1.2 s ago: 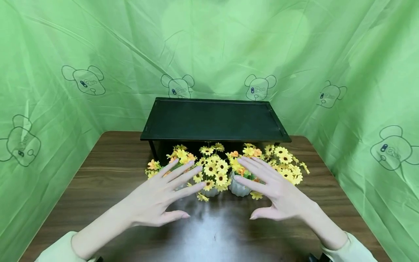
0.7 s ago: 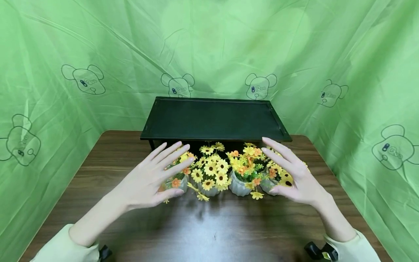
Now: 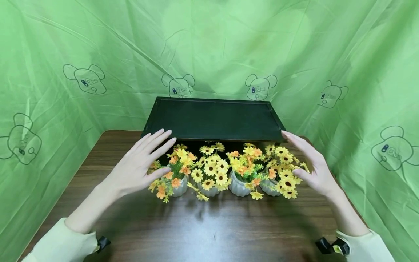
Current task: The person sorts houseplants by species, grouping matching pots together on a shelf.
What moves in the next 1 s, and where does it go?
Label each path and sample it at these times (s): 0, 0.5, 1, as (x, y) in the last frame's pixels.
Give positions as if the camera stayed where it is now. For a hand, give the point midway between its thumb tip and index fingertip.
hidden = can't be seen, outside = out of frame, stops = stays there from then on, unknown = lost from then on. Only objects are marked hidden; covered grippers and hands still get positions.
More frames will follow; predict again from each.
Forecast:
left hand: (170, 155) (156, 141) (147, 133)
right hand: (291, 151) (303, 148) (309, 149)

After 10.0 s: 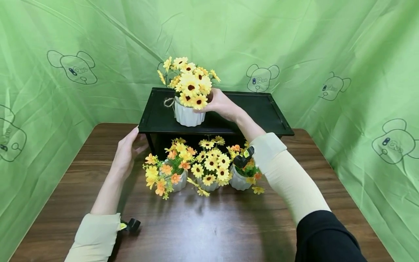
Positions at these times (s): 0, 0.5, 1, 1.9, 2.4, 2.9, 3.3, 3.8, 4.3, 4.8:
right hand: (191, 101) (191, 104) (192, 103) (215, 100) (228, 103) (237, 111) (233, 128) (215, 154) (203, 190) (202, 215)

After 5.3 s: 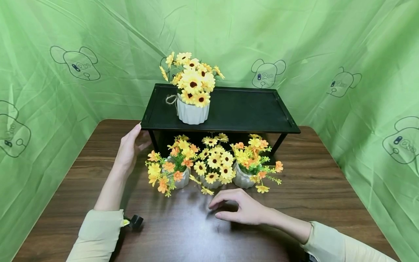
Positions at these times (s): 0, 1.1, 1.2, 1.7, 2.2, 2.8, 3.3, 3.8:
right hand: (211, 213) (223, 188) (222, 186) (215, 182) (211, 179) (210, 171) stops

